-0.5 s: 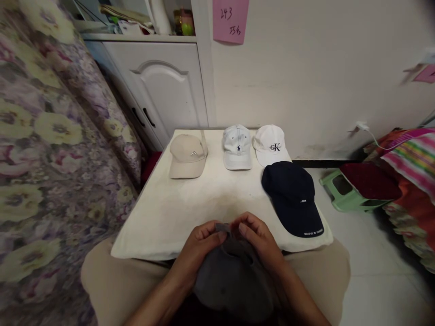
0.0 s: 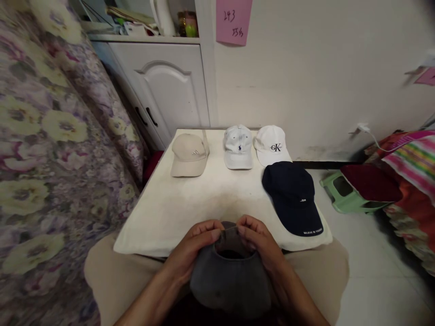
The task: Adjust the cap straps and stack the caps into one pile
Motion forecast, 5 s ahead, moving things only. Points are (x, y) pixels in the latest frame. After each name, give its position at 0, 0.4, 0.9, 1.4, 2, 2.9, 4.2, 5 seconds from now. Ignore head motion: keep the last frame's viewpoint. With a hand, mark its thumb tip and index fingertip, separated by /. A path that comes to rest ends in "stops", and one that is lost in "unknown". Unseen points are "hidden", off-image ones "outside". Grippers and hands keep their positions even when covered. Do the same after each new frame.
gray "Always" cap: (230, 276) (226, 276) (231, 257) (216, 236) (222, 218) (220, 220) (182, 104) (183, 150)
left hand: (223, 231)/(223, 238) (217, 244)/(212, 251) (188, 215)/(200, 213) (178, 196)/(181, 191) (198, 196)/(204, 194) (199, 194)/(210, 195) (165, 115)/(162, 103) (167, 159)/(168, 155)
right hand: (237, 227)/(241, 233) (253, 232)/(247, 232) (256, 229)/(251, 225) (264, 204)/(251, 197) (249, 189)/(239, 191) (244, 189)/(237, 190) stops

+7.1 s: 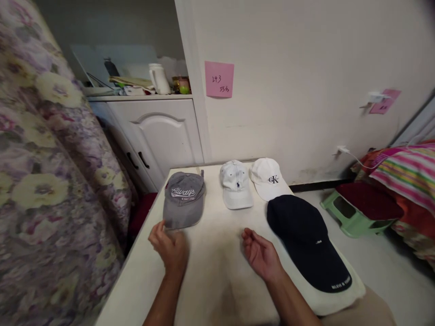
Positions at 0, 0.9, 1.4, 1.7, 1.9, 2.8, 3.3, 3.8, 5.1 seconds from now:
pale blue Polo cap: (235, 184) (235, 184) (235, 182) (237, 179) (231, 185) (228, 256) (256, 321) outside outside
left hand: (180, 229)/(167, 219) (201, 227)/(203, 228) (202, 226)/(203, 228) (203, 226)/(204, 230) (200, 224)/(204, 226) (193, 283)/(203, 256) outside/(224, 308) outside outside
right hand: (250, 233)/(248, 229) (242, 206)/(244, 204) (242, 202)/(246, 203) (241, 207)/(244, 205) (238, 223)/(236, 220) unknown

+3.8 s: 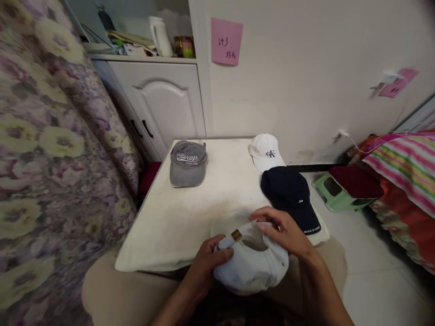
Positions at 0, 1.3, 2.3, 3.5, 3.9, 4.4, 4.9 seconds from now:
pale blue Polo cap: (251, 260) (246, 274) (243, 278) (243, 280) (241, 277) (242, 268) (242, 268)
left hand: (234, 253)/(233, 252) (239, 264)/(238, 257) (236, 260)/(232, 263) (242, 263)/(239, 266) (234, 260)/(230, 264) (226, 247)/(227, 255) (229, 256)/(228, 263)
right hand: (257, 228)/(250, 219) (242, 252)/(248, 249) (237, 265)/(234, 250) (239, 245)/(237, 241) (241, 248)/(245, 258) (252, 225)/(256, 237) (257, 247)/(252, 244)

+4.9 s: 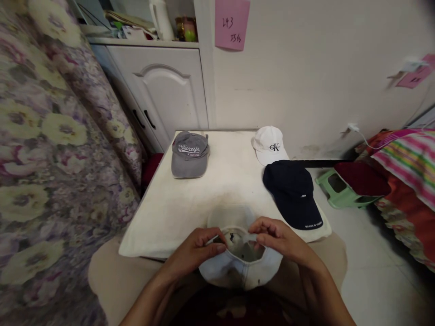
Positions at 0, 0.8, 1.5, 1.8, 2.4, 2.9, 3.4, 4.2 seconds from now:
pale blue Polo cap: (241, 258) (241, 261) (225, 238) (230, 226) (222, 206) (233, 204) (232, 200) (185, 133)
left hand: (228, 246)/(226, 253) (196, 221)/(214, 216) (203, 196)/(204, 212) (204, 190)/(212, 197) (210, 188)/(213, 182) (215, 203)/(217, 200) (223, 226)/(223, 211) (174, 151)/(172, 140)
right hand: (257, 239)/(252, 235) (286, 208)/(271, 203) (268, 227)/(243, 213) (253, 198)/(240, 197) (246, 181)/(239, 181) (251, 176)/(243, 176) (256, 177)/(250, 175) (247, 179)/(245, 178)

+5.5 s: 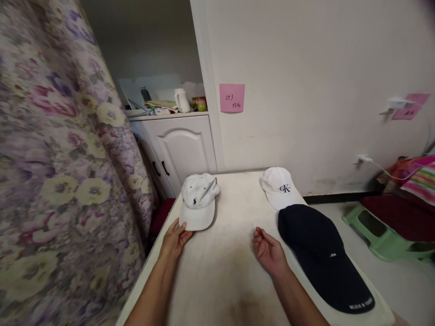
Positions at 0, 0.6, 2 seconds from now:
left hand: (187, 223)/(181, 216) (205, 217)/(198, 203) (215, 195)/(216, 185)

